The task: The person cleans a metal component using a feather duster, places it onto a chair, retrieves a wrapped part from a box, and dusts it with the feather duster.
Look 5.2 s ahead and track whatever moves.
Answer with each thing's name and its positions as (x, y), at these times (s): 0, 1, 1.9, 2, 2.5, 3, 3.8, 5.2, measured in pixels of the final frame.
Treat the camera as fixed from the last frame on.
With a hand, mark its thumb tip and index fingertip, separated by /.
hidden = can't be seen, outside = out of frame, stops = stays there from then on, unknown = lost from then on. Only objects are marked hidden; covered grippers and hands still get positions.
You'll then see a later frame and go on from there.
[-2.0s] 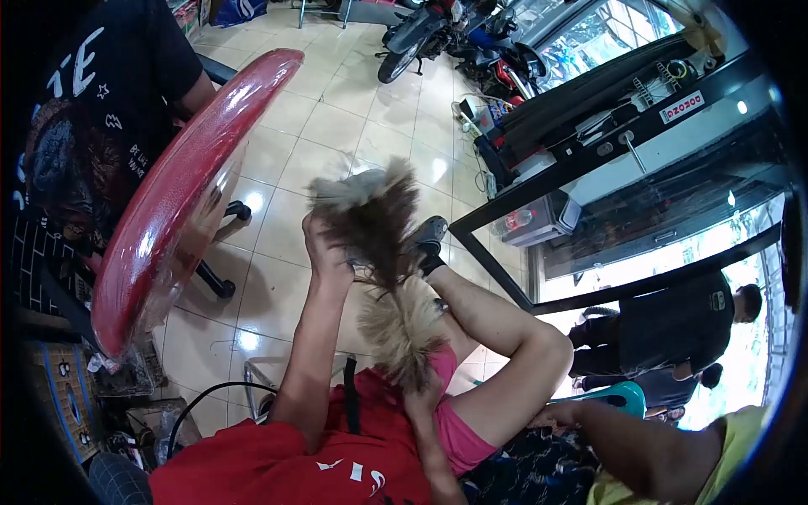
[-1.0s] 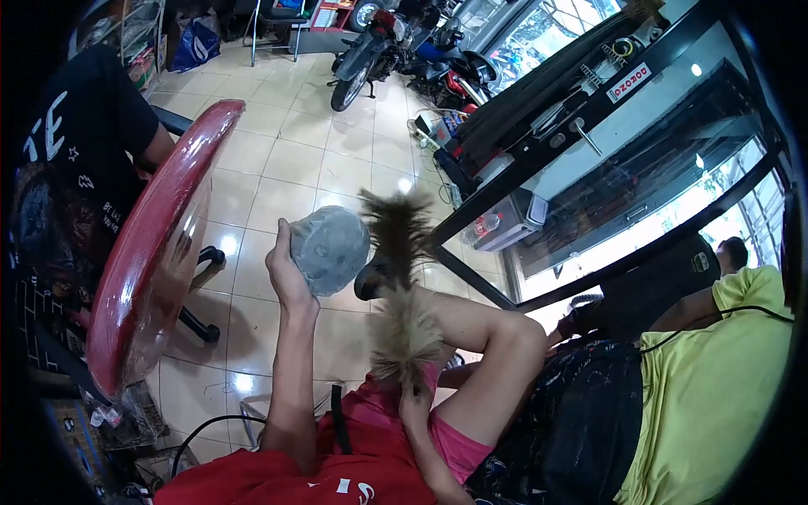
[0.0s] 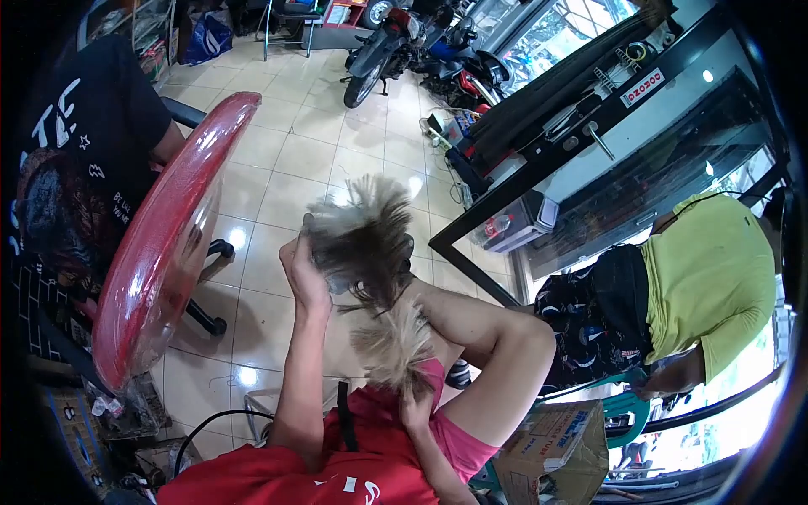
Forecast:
brown and cream feather duster: (380, 294) (374, 309) (376, 305) (430, 293) (367, 319) (428, 298) (404, 300) (365, 246)
round part wrapped in gray plastic: (338, 242) (339, 272) (342, 262) (354, 256) (314, 244) (335, 262) (349, 273) (322, 239)
left hand: (307, 220)/(334, 234) (318, 227)/(339, 228) (313, 225)/(337, 215) (311, 224)/(335, 214) (305, 233)/(332, 218) (311, 235)/(334, 235) (323, 231)/(350, 227) (347, 223)/(358, 220)
right hand: (408, 377)/(404, 375) (415, 387)/(412, 385) (417, 383)/(412, 386) (424, 382)/(418, 381) (415, 389)/(412, 387) (420, 383)/(415, 377) (417, 385)/(414, 378) outside/(618, 495)

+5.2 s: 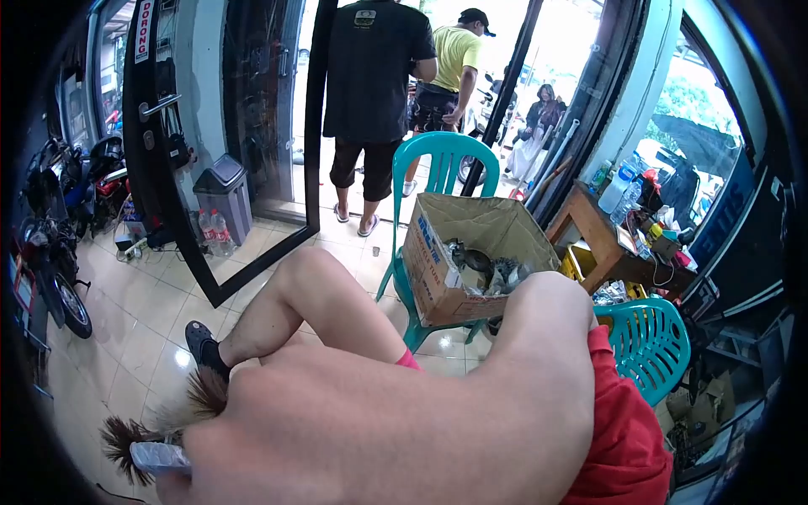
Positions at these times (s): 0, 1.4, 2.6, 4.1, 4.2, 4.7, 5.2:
brown and cream feather duster: (167, 423) (178, 429) (206, 428) (212, 405) (210, 423) (219, 395) (216, 439)
round part wrapped in gray plastic: (160, 458) (182, 455) (190, 453) (179, 438) (184, 443) (175, 436) (170, 429)
left hand: (145, 436)/(147, 420) (155, 457)/(154, 439) (175, 448)/(175, 430) (153, 444)/(152, 426) (151, 442)/(152, 425) (151, 452)/(153, 437) (156, 450)/(151, 430)
right hand: outside (263, 429)/(268, 421) (295, 421)/(292, 412) (297, 412)/(297, 407) (296, 419)/(298, 413) (294, 407)/(300, 405) (296, 423)/(301, 418)

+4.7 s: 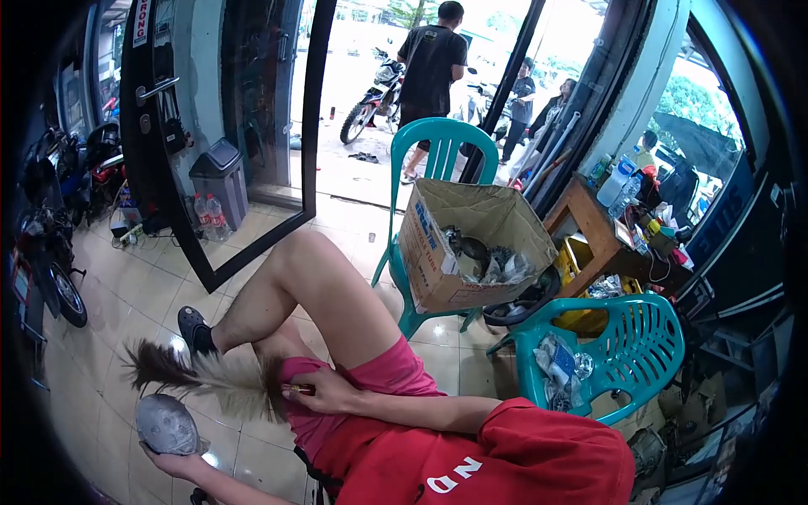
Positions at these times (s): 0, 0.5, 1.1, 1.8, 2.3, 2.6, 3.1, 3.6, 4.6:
brown and cream feather duster: (212, 381) (209, 427) (210, 405) (208, 393) (209, 426) (206, 414) (205, 393) (206, 407) (203, 403)
round part wrapped in gray plastic: (168, 424) (163, 416) (169, 438) (168, 432) (165, 419) (171, 446) (170, 435) stops
right hand: (288, 393)/(294, 392) (289, 410)/(294, 404) stops

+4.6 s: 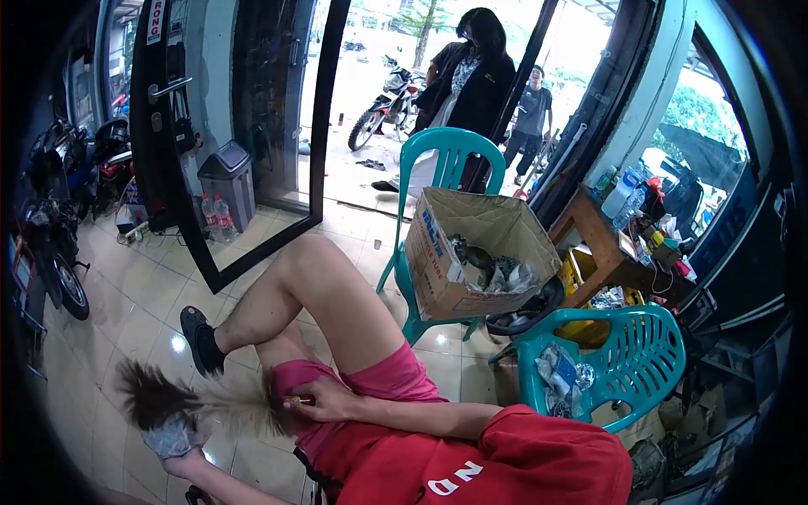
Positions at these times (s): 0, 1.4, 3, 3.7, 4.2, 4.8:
brown and cream feather duster: (206, 400) (209, 412) (207, 394) (207, 412) (216, 378) (211, 377)
round part wrapped in gray plastic: (168, 436) (173, 442) (173, 429) (177, 438) (175, 414) (182, 415)
left hand: (152, 434)/(151, 421) (156, 440)/(153, 420) (156, 436)/(153, 418) (149, 435)/(149, 418) (142, 423)/(149, 404) (141, 422)/(149, 405)

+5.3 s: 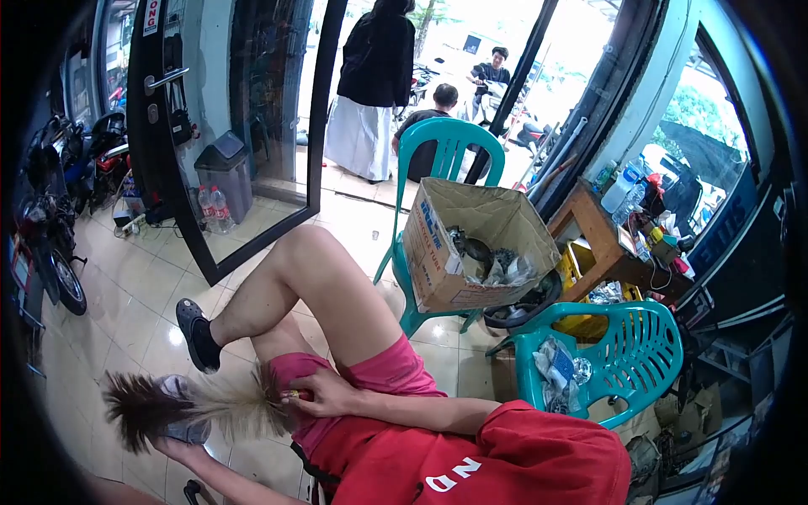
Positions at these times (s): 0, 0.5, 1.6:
brown and cream feather duster: (199, 407) (205, 366) (207, 367)
right hand: (290, 402)/(297, 396) (288, 387)/(293, 383) (288, 383)/(293, 381)

